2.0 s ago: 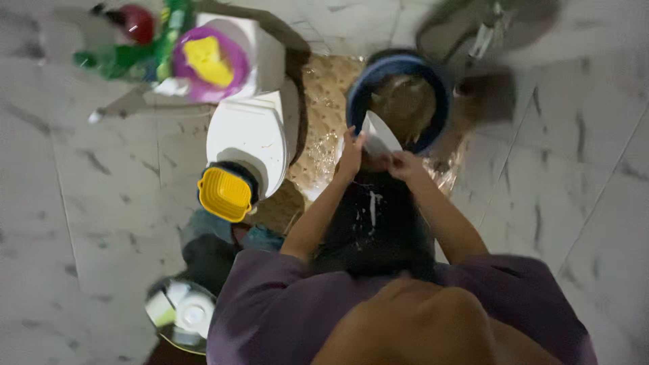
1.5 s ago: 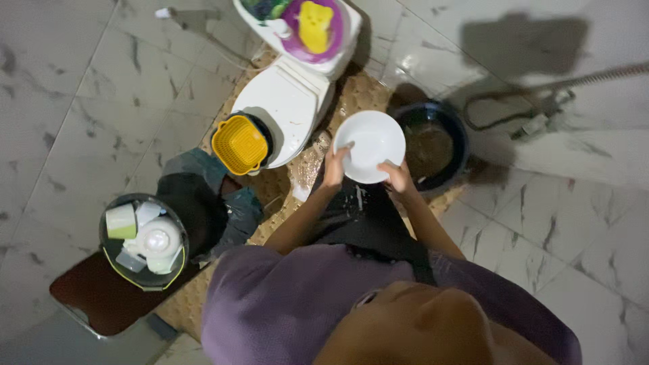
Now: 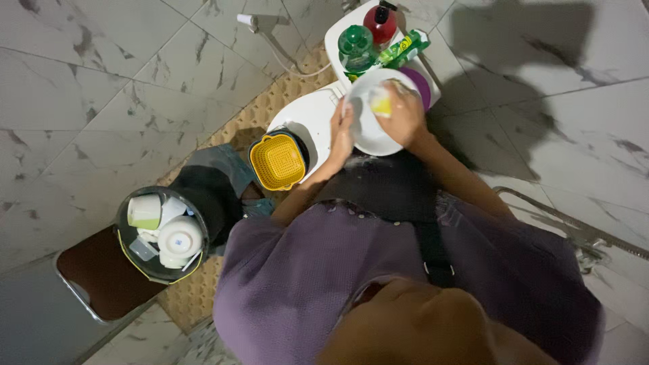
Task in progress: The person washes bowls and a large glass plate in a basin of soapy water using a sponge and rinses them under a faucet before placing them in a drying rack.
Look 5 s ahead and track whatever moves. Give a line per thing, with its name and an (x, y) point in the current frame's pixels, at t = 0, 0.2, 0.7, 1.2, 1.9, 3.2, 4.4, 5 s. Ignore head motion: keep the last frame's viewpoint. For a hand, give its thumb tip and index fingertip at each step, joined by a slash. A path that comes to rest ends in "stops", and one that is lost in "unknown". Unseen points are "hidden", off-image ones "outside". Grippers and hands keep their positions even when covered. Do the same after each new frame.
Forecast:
white ceramic bowl: (377, 114) (392, 110) (391, 120) (410, 112) (403, 129) (384, 125) (391, 130) (373, 145)
yellow sponge: (381, 104) (377, 131) (404, 111) (403, 148) (456, 108) (422, 117) (398, 157) (425, 139)
left hand: (350, 107)/(350, 94) (356, 106)/(360, 94) (367, 115)/(363, 95) (379, 100)/(390, 99) (376, 113)/(389, 111) (350, 105)/(369, 100) (366, 122)/(369, 111) (343, 143)/(341, 130)
right hand: (374, 107)/(381, 85) (378, 133)/(380, 105) (400, 139)/(382, 114) (396, 154)/(391, 127) (429, 115)/(443, 93) (395, 127)/(406, 99) (393, 170)/(388, 144) (413, 151)/(415, 120)

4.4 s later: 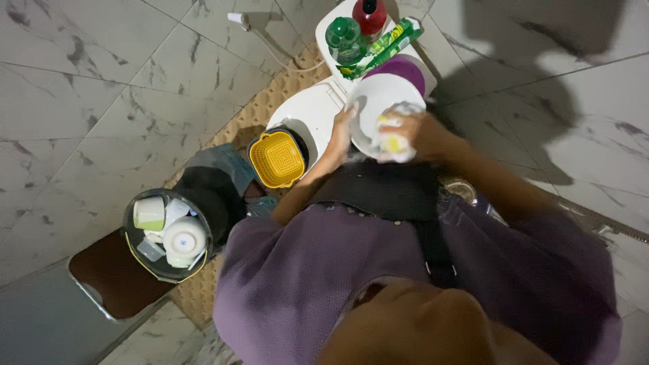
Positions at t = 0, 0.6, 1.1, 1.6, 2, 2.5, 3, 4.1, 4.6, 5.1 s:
white ceramic bowl: (383, 114) (366, 131) (378, 142) (355, 168) (354, 189) (428, 195) (490, 178) (498, 190) (485, 189) (484, 187)
yellow sponge: (392, 140) (419, 120) (417, 106) (394, 64) stops
chrome faucet handle: (609, 243) (609, 243) (609, 243) (609, 243) (609, 243) (639, 198) outside (587, 175) stops
left hand: (357, 108)/(360, 97) (336, 130)/(333, 117) (343, 148)/(346, 141) (323, 161)/(327, 148) (327, 171)/(337, 162) (411, 172)/(414, 168) (475, 160)/(475, 155) (486, 172)/(487, 167) (476, 171)/(478, 166) (479, 172)/(481, 164)
right hand: (389, 154)/(382, 127) (408, 134)/(408, 101) (410, 117)/(408, 100) (381, 144)/(371, 138) (385, 178)/(388, 169) (485, 205)/(489, 203) (590, 158)/(600, 163) (483, 187)/(481, 183) (480, 205)/(479, 203) (493, 179)/(497, 177)

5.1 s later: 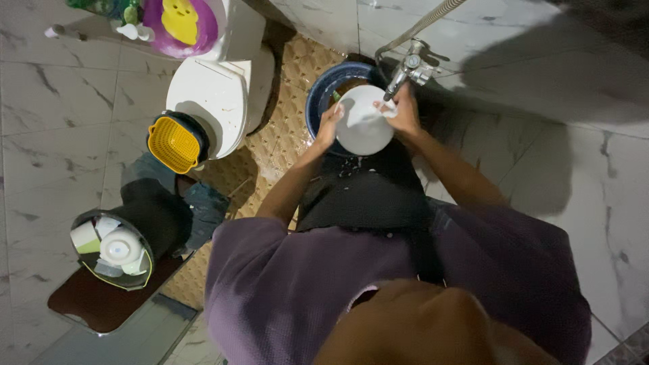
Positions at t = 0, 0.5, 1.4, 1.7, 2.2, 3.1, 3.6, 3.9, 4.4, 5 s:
white ceramic bowl: (365, 120) (380, 106) (373, 128) (368, 121) (376, 114) (379, 115) (372, 124) (363, 116) (386, 126) (373, 111)
left hand: (346, 105)/(352, 96) (372, 104)/(373, 103) (355, 101)/(359, 105) (347, 101)/(353, 103) (396, 107)/(378, 76) (351, 101)/(354, 101) (345, 100)/(354, 108) (337, 96)/(354, 102) (382, 104)/(384, 95) (363, 99)/(371, 105)
right hand: (375, 108)/(380, 105) (402, 108)/(410, 89) (367, 110)/(365, 105) (380, 111)/(370, 102) (392, 126)/(391, 105) (360, 130)/(360, 117) (360, 147)/(358, 140) (380, 140)/(368, 138) (397, 123)/(392, 120) (370, 105)/(366, 101)

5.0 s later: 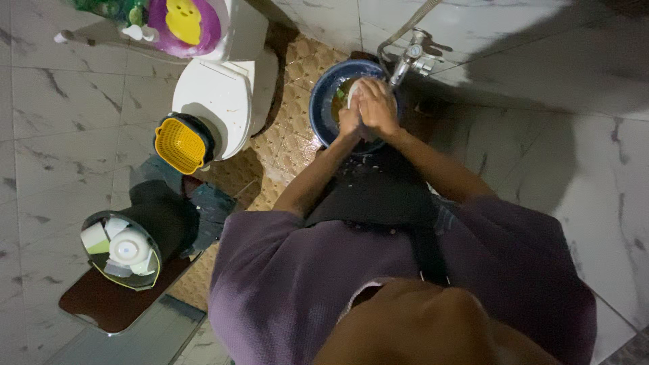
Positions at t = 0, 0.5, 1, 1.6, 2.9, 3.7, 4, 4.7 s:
white ceramic bowl: (371, 101) (372, 105) (378, 109) (383, 106) (393, 112) (375, 128) (365, 116) (382, 102)
left hand: (361, 89)/(369, 96) (337, 90)/(361, 85) (355, 84)/(366, 81) (362, 94)/(375, 93) (379, 105)/(371, 87) (358, 106)/(365, 107) (345, 104)/(350, 99) (360, 109)/(360, 83)
right hand: (368, 95)/(364, 91) (361, 120)/(358, 104) (398, 83)/(389, 92) (376, 125)/(378, 122) (414, 106)/(417, 95) (378, 112)/(379, 99) (377, 108)/(384, 104) (424, 94)/(430, 72)

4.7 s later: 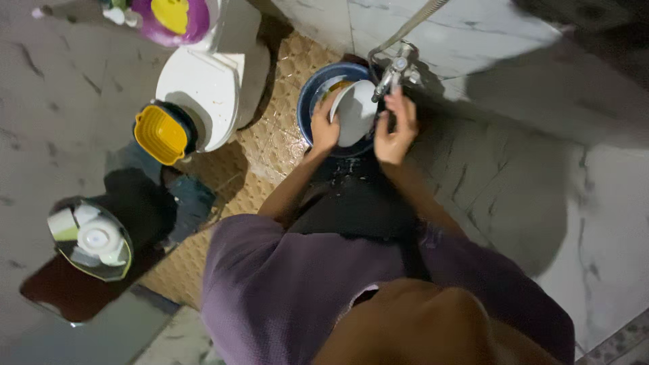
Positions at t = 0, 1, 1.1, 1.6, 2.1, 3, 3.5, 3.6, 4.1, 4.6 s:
white ceramic bowl: (354, 114) (246, 212) (228, 230) (179, 267) (149, 266) (145, 273) (153, 271) (148, 268) (140, 272) (129, 286)
small clear plastic container: (86, 259) (86, 259) (86, 259) (86, 259) (86, 259) (109, 283) (122, 316) (124, 322) (129, 322) (138, 314)
left hand: (332, 116)/(335, 91) (214, 247)/(198, 239) (197, 250)/(181, 245) (198, 287)/(191, 283) (172, 303)/(165, 303) (131, 302)/(104, 292) (136, 317)/(104, 321) (136, 322)/(104, 329) (138, 327)/(105, 335) (142, 323)/(109, 327)
right hand: (389, 111)/(395, 91) (271, 191)/(267, 191) (247, 218)/(240, 220) (172, 272)/(166, 272) (130, 279)/(130, 274) (128, 273)/(131, 274) (136, 263)/(135, 265) (135, 262)/(133, 265) (124, 278)/(128, 273) (123, 288)/(119, 284)

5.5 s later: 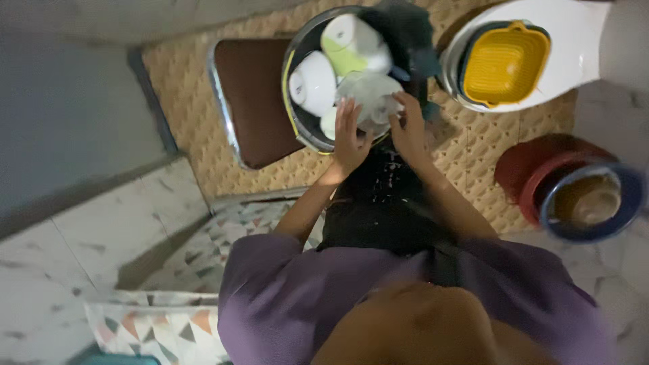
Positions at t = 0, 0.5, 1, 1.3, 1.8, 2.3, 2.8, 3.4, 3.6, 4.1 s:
large clear glass plate: (595, 200) (595, 200) (595, 200) (595, 200) (621, 165) (603, 155) (634, 122) outside outside outside
small clear plastic container: (368, 98) (413, 4) stops
left hand: (373, 128)/(361, 103) (500, 114)/(524, 83) (585, 134)/(588, 115) (611, 138)/(609, 120) (611, 150)/(611, 130) (618, 148)/(605, 132) outside/(642, 95) outside outside outside
right hand: (393, 112)/(397, 93) (531, 109)/(543, 96) (619, 159)/(621, 158) (612, 171)/(626, 163) (608, 170)/(622, 160) (594, 164)/(601, 157) (647, 145)/outside outside outside outside

